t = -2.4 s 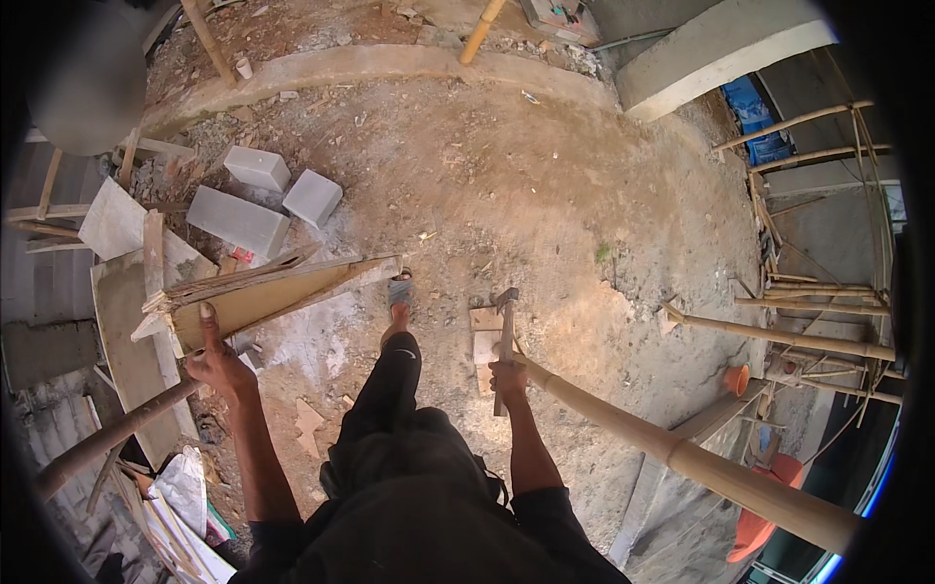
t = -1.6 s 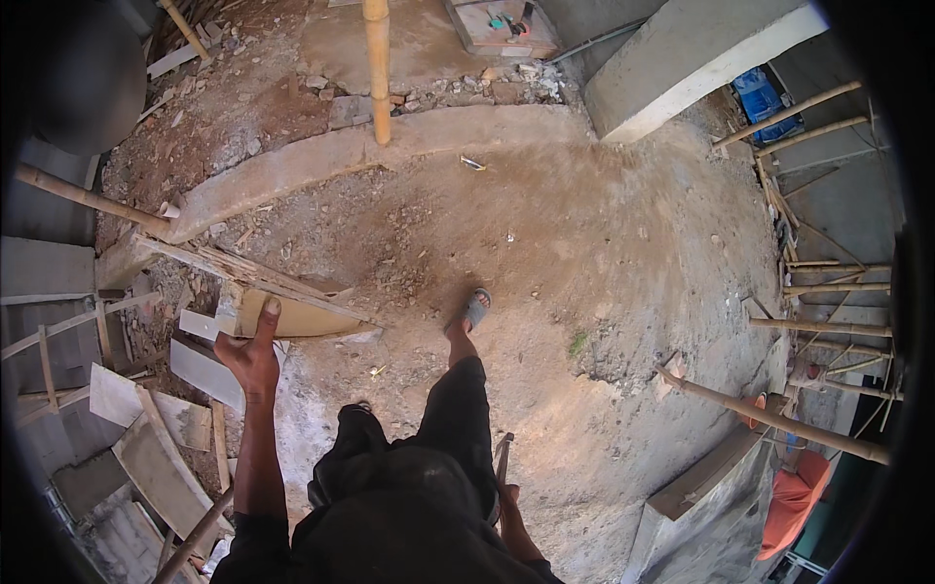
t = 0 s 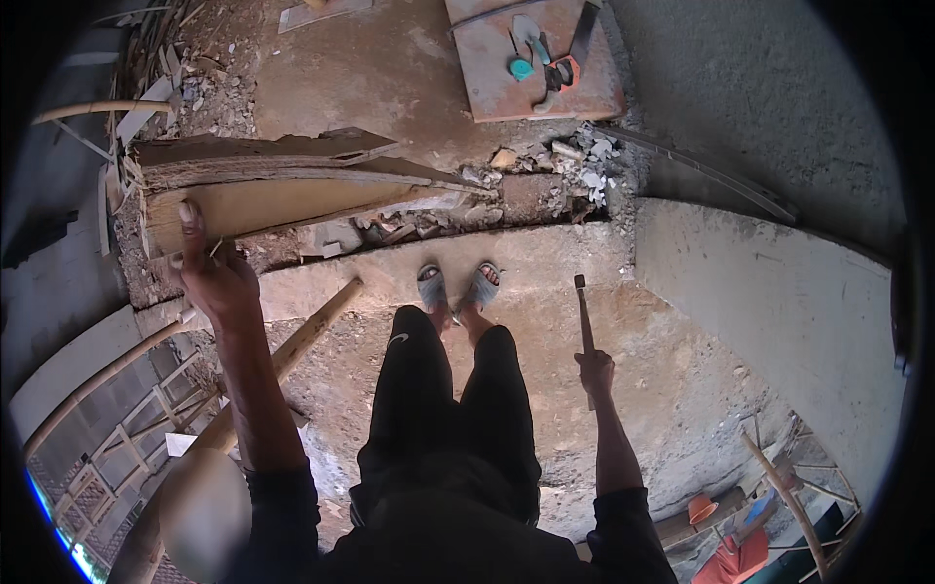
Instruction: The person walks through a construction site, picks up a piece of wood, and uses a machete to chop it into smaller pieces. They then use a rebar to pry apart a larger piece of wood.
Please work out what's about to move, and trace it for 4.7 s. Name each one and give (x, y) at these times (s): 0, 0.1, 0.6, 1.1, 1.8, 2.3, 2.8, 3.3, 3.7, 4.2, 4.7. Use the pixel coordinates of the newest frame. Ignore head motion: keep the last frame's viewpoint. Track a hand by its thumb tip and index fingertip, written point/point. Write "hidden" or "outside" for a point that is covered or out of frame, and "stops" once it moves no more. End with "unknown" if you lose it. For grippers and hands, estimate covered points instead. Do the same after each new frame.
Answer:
large plywood panel: (299, 190) (274, 158) (249, 75) (359, 118) (373, 121) (371, 129) stops
short plank with white patches: hidden hidden hidden (339, 190) (368, 191) (370, 188) (370, 184) (371, 194) (368, 189) (364, 196) (364, 197)
wooden-handled hatchet hammer: (586, 324) (592, 272) (512, 163) (503, 166) (499, 176) (479, 169) (428, 105) (430, 114) (431, 153) (411, 166) (406, 183)
left hand: (183, 217)/(196, 205) (158, 170)/(172, 168) (145, 89)/(152, 86) (339, 243)/(340, 237) (383, 212)/(372, 214) (388, 184)/(365, 180) (389, 181)/(366, 176) (389, 183)/(366, 179) (383, 181)/(358, 178) (364, 191)/(347, 187) (363, 193)/(347, 190)
right hand: (574, 360)/(582, 364) (588, 307)/(598, 311) (536, 197)/(545, 192) (524, 191)/(532, 186) (518, 197)/(527, 190) (494, 189)/(503, 180) (444, 121)/(454, 115) (446, 129)/(455, 123) (451, 165)/(456, 157) (429, 178)/(429, 165) (430, 187)/(434, 177)

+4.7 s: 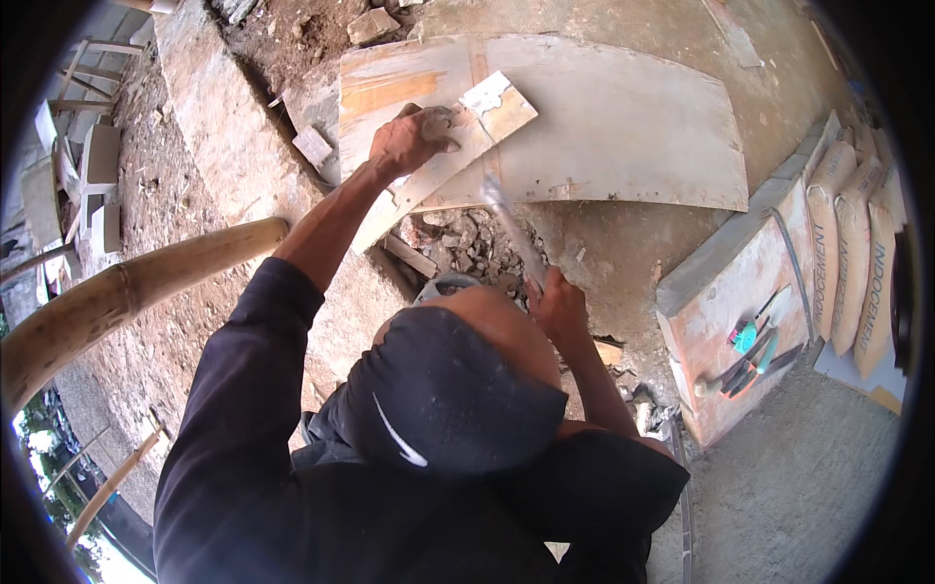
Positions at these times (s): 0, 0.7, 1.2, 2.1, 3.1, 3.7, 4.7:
short plank with white patches: (446, 153) (441, 148) (433, 151) (449, 126) (477, 119) (495, 127) (493, 128)
wooden-handled hatchet hammer: (519, 241) (582, 303) (444, 237) (610, 325) stops
machete with curved handle: (738, 365) (738, 365) (738, 365) (728, 368) (551, 265) (573, 259) (551, 233)
left hand: (455, 148)/(446, 114) (395, 145)/(378, 127) (364, 232)/(336, 240) (394, 174)/(394, 184) (397, 184)/(398, 195) (418, 180)/(426, 202) (415, 187)/(425, 208)
right hand: (526, 284)/(545, 281) (557, 353)/(560, 356) (468, 264)/(496, 247) (700, 376)/(704, 394) (560, 320)/(553, 321) (580, 298)/(579, 308) (525, 277)/(518, 285)

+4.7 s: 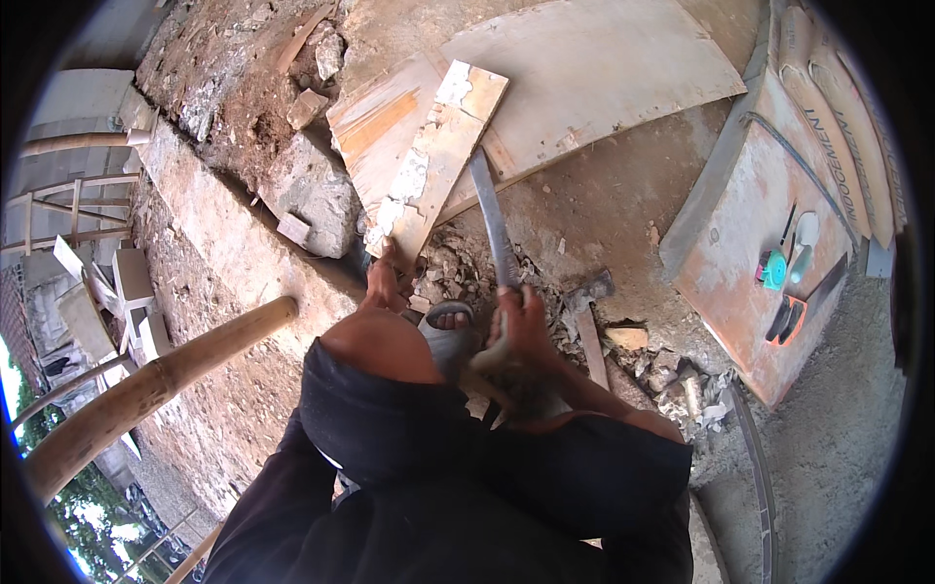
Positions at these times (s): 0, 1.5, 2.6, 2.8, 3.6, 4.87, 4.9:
short plank with white patches: (438, 158) (473, 168) (455, 175) (458, 177) (470, 172) (481, 198) (481, 201)
machete with curved handle: (497, 241) (538, 247) (522, 240) (512, 238) (547, 237) (580, 270) (578, 271)
left hand: (387, 237)/(406, 253) (440, 263)/(421, 281) (440, 110)/(432, 97) (439, 110)/(439, 97) (477, 110)/(454, 109) (488, 139)/(468, 156) (491, 139)/(471, 154)
right hand: (501, 290)/(500, 299) (552, 289)/(565, 290) (533, 309)/(543, 316) (518, 305)/(523, 319) (564, 277)/(573, 283) (577, 300)/(584, 302) (577, 301)/(585, 303)

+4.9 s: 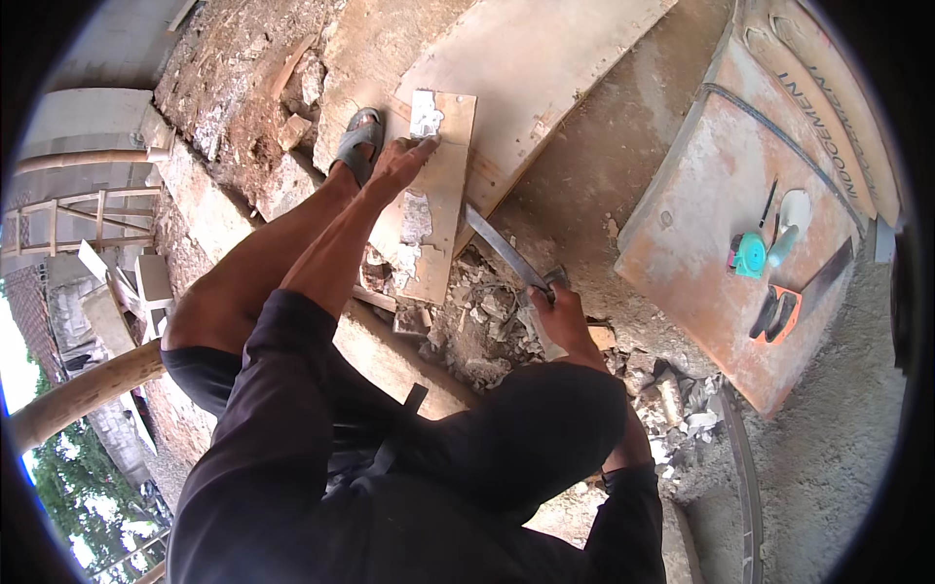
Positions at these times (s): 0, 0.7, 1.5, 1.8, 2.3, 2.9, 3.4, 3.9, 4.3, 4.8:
short plank with white patches: (434, 197) (429, 189) (420, 199) (428, 197) (425, 193) (420, 197) (417, 202) (428, 199) (411, 195) (428, 194)
machete with curved handle: (513, 255) (505, 272) (501, 254) (504, 256) (491, 256) (489, 246) (497, 247) (493, 247) (577, 267) (606, 296)
left hand: (435, 139)/(426, 156) (444, 133)/(411, 151) (408, 139)/(397, 160) (420, 135)/(397, 162) (422, 281)/(439, 290) (426, 269)/(441, 282) (431, 276)/(442, 287) (421, 273)/(439, 284) (418, 277)/(431, 286) (418, 265)/(434, 276)
right hand: (530, 290)/(543, 294) (518, 301)/(532, 300) (520, 293)/(522, 304) (523, 297)/(523, 310) (505, 279)/(504, 297) (507, 273)/(514, 284) (510, 276)/(521, 281) (505, 274)/(514, 276) (572, 335)/(588, 336) (604, 349)/(615, 350)

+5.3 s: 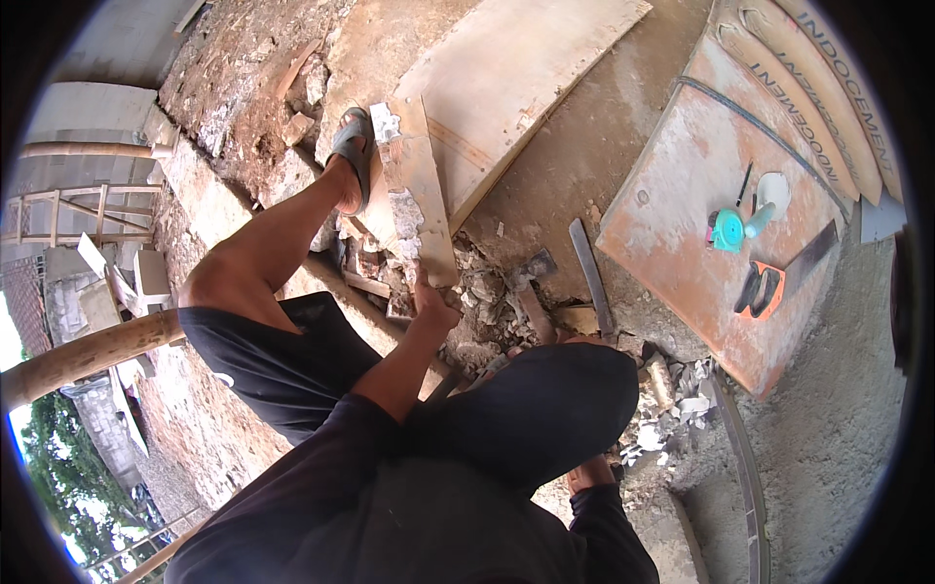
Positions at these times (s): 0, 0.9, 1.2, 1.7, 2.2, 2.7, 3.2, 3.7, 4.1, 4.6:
short plank with white patches: (413, 190) (434, 184) (436, 188) stops
wooden-handled hatchet hammer: (533, 304) (456, 209) (458, 208) (525, 266) (535, 258) stops
machete with curved handle: (593, 285) (583, 264) stops
rebar crowbar: (767, 134) (767, 134) (767, 134) (767, 134) (772, 136) (783, 168) (756, 253) (643, 84) (352, 92) (229, 176)
left hand: (418, 264)/(436, 270) (415, 255)/(435, 277) (416, 259)/(433, 278) (409, 293)/(426, 304) (486, 293)/(483, 307) (482, 290)/(481, 302) (495, 256)/(495, 273) outside outside unknown
right hand: (578, 358)/(601, 350) (492, 235)/(496, 217) (499, 233)/(500, 228) (524, 313)/(543, 298) (733, 102)/(755, 130) (763, 136)/(757, 136) (710, 239)/(712, 250) (558, 166)/(563, 187) (408, 163)/(424, 177) (361, 185)/(390, 185)

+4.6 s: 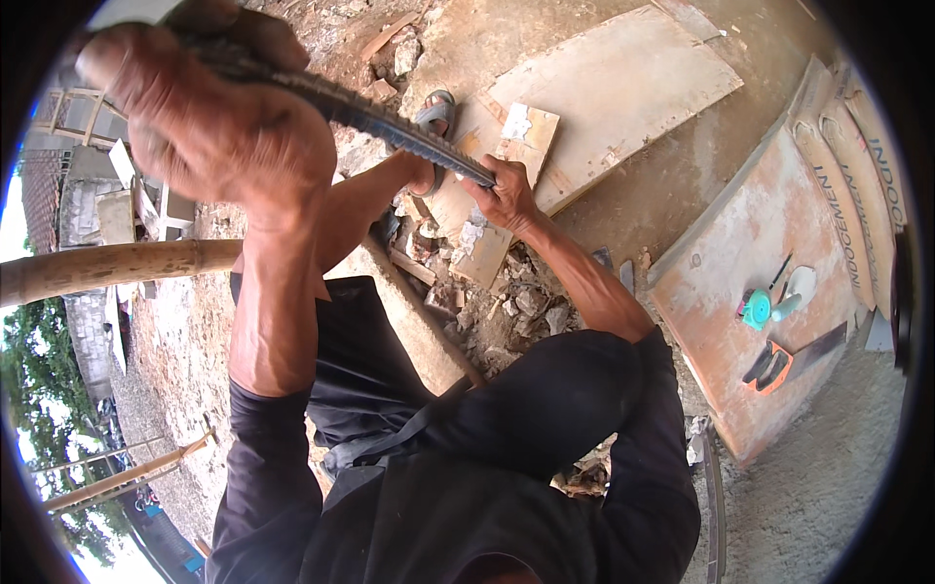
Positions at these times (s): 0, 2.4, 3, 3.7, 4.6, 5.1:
rebar crowbar: (387, 128) (549, 113) (563, 117) (582, 118) (789, 269) (770, 420)
left hand: (102, 67)/(208, 6) outside (509, 245)/(505, 245) (493, 228)/(494, 229) (650, 254)/(646, 259) (708, 219)/(697, 228)
right hand: (460, 175)/(486, 184) outside/(572, 9) (581, 35)/(581, 49) (602, 63)/(598, 78) (795, 222)/(778, 228) (734, 427)/(725, 423)

